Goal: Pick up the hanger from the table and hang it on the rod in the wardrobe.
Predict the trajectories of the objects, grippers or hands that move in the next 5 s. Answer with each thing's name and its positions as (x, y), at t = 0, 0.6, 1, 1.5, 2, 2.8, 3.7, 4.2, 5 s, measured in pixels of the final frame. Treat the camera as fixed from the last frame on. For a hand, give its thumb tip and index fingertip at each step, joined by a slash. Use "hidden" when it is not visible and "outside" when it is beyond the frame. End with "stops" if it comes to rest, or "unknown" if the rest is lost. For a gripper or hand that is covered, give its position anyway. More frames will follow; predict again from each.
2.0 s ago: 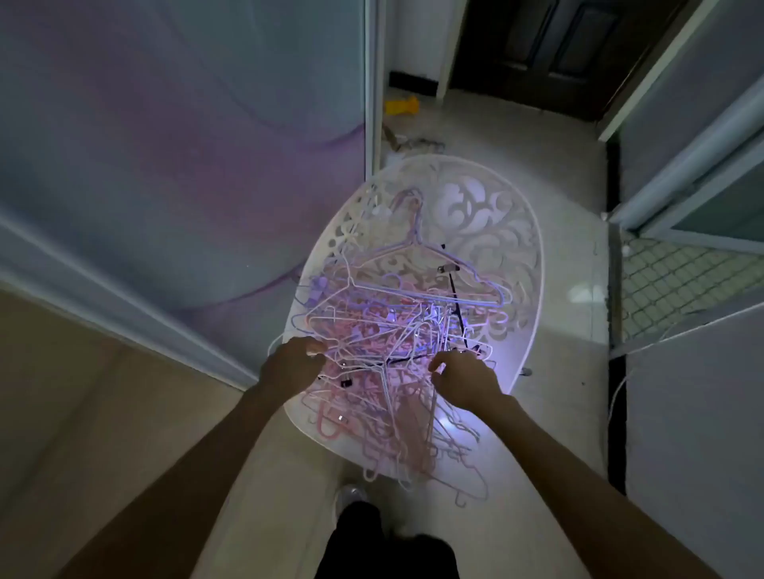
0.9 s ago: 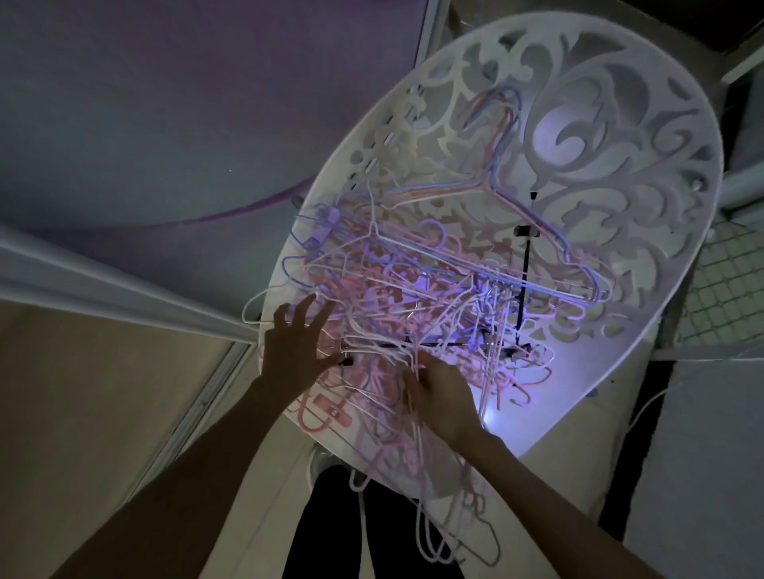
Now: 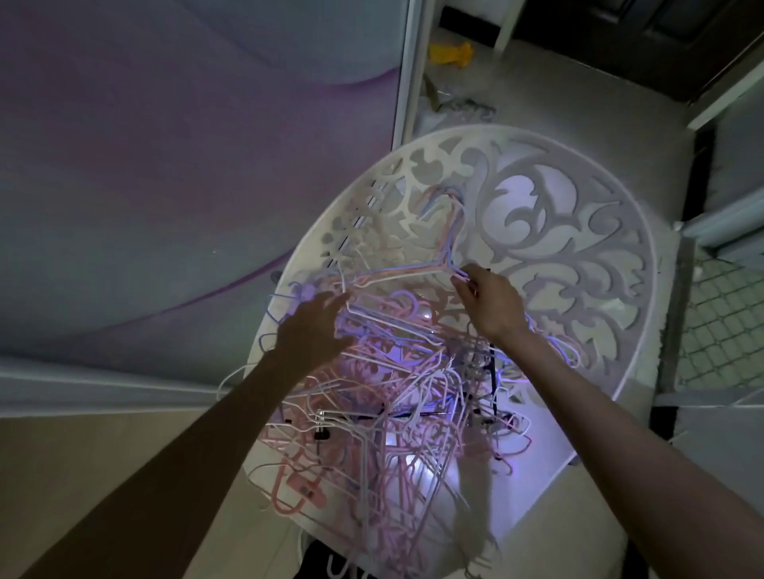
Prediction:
pink wire hanger: (451, 286) (484, 288) (513, 305) (507, 299) (442, 357) (549, 303) outside hidden hidden
white wire hanger: (449, 289) (482, 290) (511, 309) (505, 301) (440, 356) (549, 312) outside hidden hidden
pink wire hanger: (448, 286) (481, 287) (510, 305) (504, 299) (439, 354) (540, 305) outside hidden hidden
blue wire hanger: (454, 286) (484, 291) (512, 310) (505, 303) (433, 354) (535, 312) outside hidden hidden
left hand: (354, 328)/(343, 286) (360, 337)/(344, 286) (359, 334)/(344, 288) (355, 321)/(344, 289) (392, 312)/(407, 318) (351, 311)/(330, 274) (210, 394)/(244, 404) unknown
right hand: (457, 278)/(460, 281) (488, 278)/(483, 269) (522, 298)/(507, 292) (511, 288)/(503, 280) (428, 345)/(433, 343) (559, 272)/(554, 285) (335, 467)/(324, 543) unknown

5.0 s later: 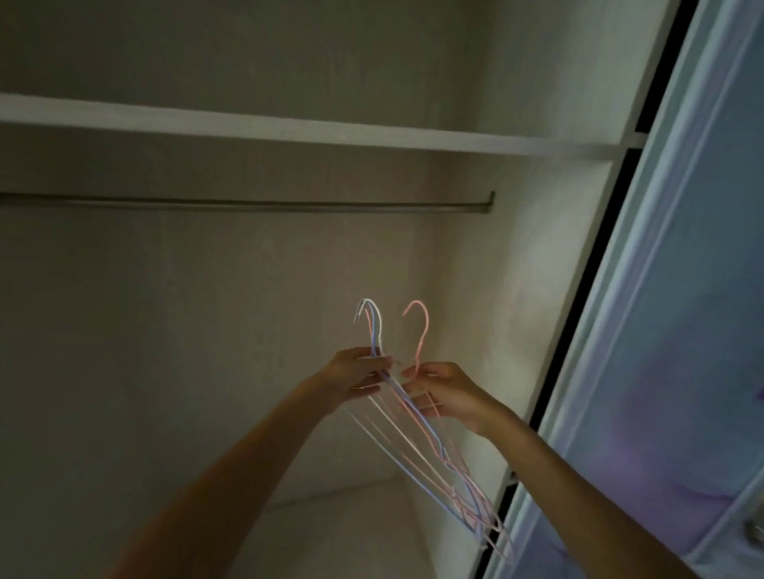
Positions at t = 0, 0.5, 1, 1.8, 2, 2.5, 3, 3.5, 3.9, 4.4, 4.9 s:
pink wire hanger: (439, 427) (439, 301) (436, 287) (473, 278) stops
white wire hanger: (412, 424) (366, 334) (368, 318) (364, 318) (367, 323) (398, 340) (424, 326) (449, 296) (426, 285) (483, 284) (470, 280)
pink wire hanger: (406, 427) (360, 329) (364, 313) (361, 313) (365, 318) (386, 333) (364, 343) (363, 319) (373, 315) (367, 317) (388, 333)
blue wire hanger: (408, 430) (361, 331) (364, 314) (360, 313) (364, 318) (384, 333) (364, 344) (366, 319) (373, 314) (367, 316) (387, 333)
left hand: (392, 362)/(389, 360) (373, 289)/(369, 278) (368, 273)/(368, 263) (365, 272)/(365, 263) (370, 275)/(369, 266) (383, 285)/(381, 278) (366, 289)/(367, 287) (376, 267)/(379, 265) (373, 266)/(376, 267) (372, 273)/(373, 269) (381, 290)/(384, 286)
right hand: (405, 377)/(398, 376) (431, 245)/(426, 254) (423, 254)/(427, 254) (470, 228)/(479, 194) (446, 232)/(458, 202) (378, 308)/(375, 317) (420, 292)/(408, 294) (434, 259)/(431, 269) (418, 220)/(420, 195) (471, 222)/(476, 191) (376, 311)/(377, 324)

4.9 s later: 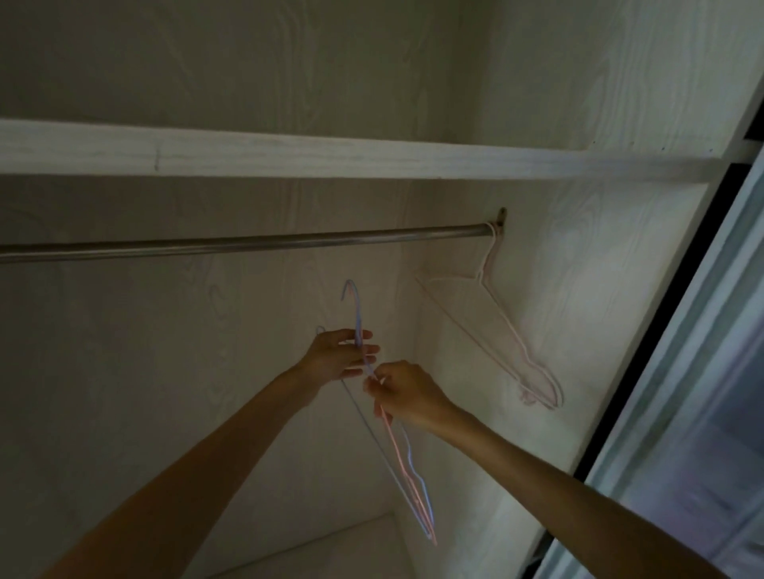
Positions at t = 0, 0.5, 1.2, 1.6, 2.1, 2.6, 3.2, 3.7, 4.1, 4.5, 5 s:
pink wire hanger: (382, 412) (404, 435) (370, 510) (419, 497) (381, 515) (434, 392) (419, 335) (423, 318) (473, 328) stops
blue wire hanger: (380, 412) (395, 437) (367, 490) (339, 516) (260, 533) (295, 455) (320, 401) (348, 399) (344, 401) (359, 405) (394, 325)
left hand: (370, 351)/(372, 341) (379, 376)/(376, 360) (360, 461)/(363, 436) (315, 488)/(318, 462) (248, 531)/(258, 492) (303, 391)/(302, 390) (327, 335)/(321, 324) (341, 322)/(343, 322) (342, 328)/(343, 330) (369, 335)/(370, 331) (333, 241)/(327, 211)
right hand: (364, 381)/(366, 397) (381, 384)/(372, 401) (352, 486)/(349, 496) (399, 475)/(381, 479) (359, 472)/(346, 493) (411, 341)/(400, 343) (407, 292)/(428, 273) (431, 257)/(424, 221) (478, 255)/(481, 223) (397, 274)/(393, 276) (404, 222)/(407, 238)

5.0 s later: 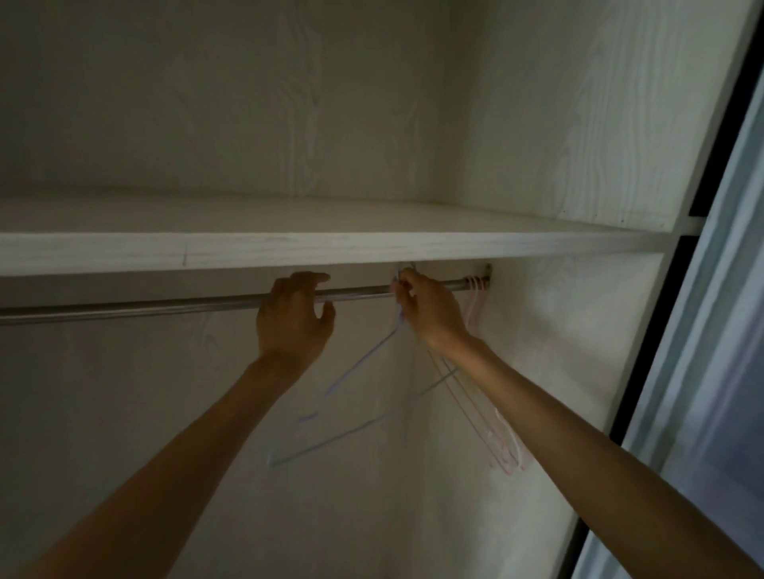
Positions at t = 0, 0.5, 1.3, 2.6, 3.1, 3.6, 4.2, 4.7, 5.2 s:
blue wire hanger: (388, 376) (375, 363) (421, 385) (476, 379) (461, 365) (461, 365) hidden hidden hidden
left hand: (330, 299)/(325, 271) (322, 336)/(319, 280) (407, 343)/(405, 334) (340, 363)/(331, 285) (371, 403)/(377, 378) outside outside outside outside
right hand: (396, 281)/(399, 294) (386, 276)/(382, 293) (402, 282)/(399, 296) (473, 305)/(476, 280) (463, 422)/(458, 421) outside outside outside outside

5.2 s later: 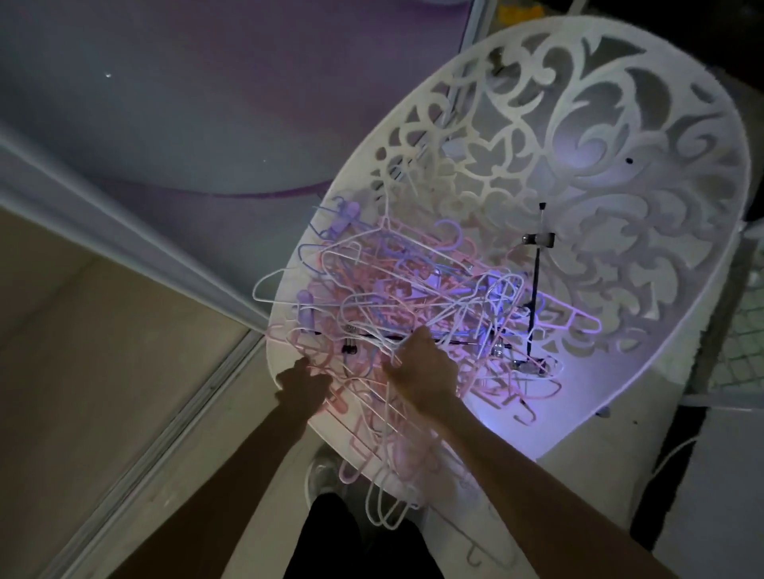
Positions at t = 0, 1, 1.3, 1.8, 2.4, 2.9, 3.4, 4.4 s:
bunch of white and pink hangers: (400, 412) (450, 410) (479, 413) (496, 409) (470, 411) (463, 418) (501, 436) (523, 389)
left hand: (335, 379)/(317, 362) (461, 346)/(462, 338) (435, 326)/(450, 329) (426, 340)/(441, 344) (442, 376)/(445, 379) (441, 381)/(445, 383) (498, 435)/(500, 417) (507, 399)/(484, 325)
right hand: (382, 354)/(417, 332) (461, 378)/(463, 394) (515, 377)/(504, 389) (539, 379)/(530, 381) (512, 369)/(499, 368) (466, 475)/(468, 488) (482, 469)/(511, 429) (496, 486)/(506, 423)

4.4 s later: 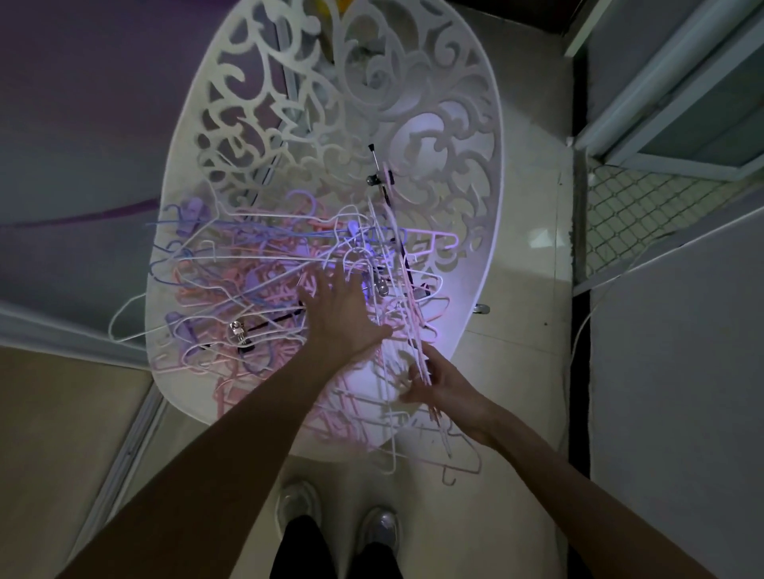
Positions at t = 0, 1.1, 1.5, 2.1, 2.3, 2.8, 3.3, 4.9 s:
bunch of white and pink hangers: (403, 310) (352, 296) (320, 307) (284, 265) (281, 260) (277, 268) (268, 269) (251, 247)
black clip hanger: (396, 230) (396, 230) (396, 230) (388, 227) (385, 224) (386, 183) (409, 208) (388, 179)
left hand: (394, 326)/(356, 269) (348, 301)/(369, 260) (344, 237)/(356, 245) (326, 186)/(330, 202) (320, 190)/(329, 201) (316, 200)/(324, 205) (308, 196)/(318, 199) (293, 175)/(285, 191)
right hand: (400, 401)/(398, 346) (349, 342)/(395, 300) (284, 366)/(324, 313) (386, 231)/(392, 232) (387, 228)/(386, 235) (385, 187)/(388, 194) (404, 222)/(412, 228) (382, 229)/(365, 222)

